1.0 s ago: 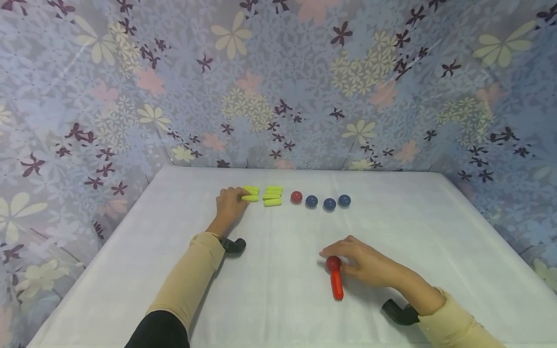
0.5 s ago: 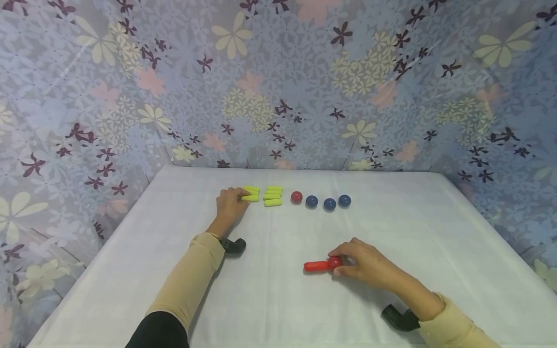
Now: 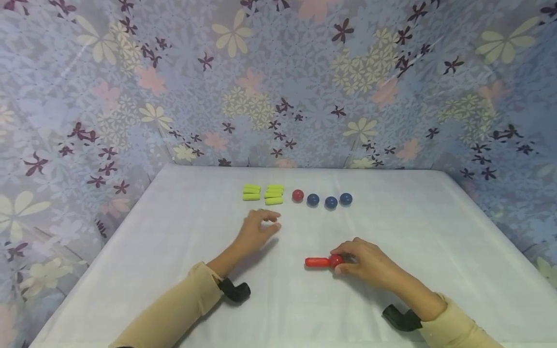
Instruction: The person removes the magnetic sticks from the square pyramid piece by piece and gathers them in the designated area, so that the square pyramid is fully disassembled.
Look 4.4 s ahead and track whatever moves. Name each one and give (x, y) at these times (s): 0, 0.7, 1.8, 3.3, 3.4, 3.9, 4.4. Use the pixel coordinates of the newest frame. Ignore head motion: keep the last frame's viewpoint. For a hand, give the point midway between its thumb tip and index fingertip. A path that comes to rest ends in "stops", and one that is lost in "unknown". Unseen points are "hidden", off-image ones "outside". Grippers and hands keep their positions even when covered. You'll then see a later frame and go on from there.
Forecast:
red magnetic stick: (318, 262) (318, 262) (249, 204) stops
red magnetic ball: (336, 261) (337, 261) (336, 262) (346, 233) (352, 222) (361, 199) (360, 201)
left hand: (286, 220) (323, 262) (257, 204) (290, 297) stops
right hand: (339, 262) (339, 262) (339, 261) (349, 231) (356, 220) (365, 198) (366, 195)

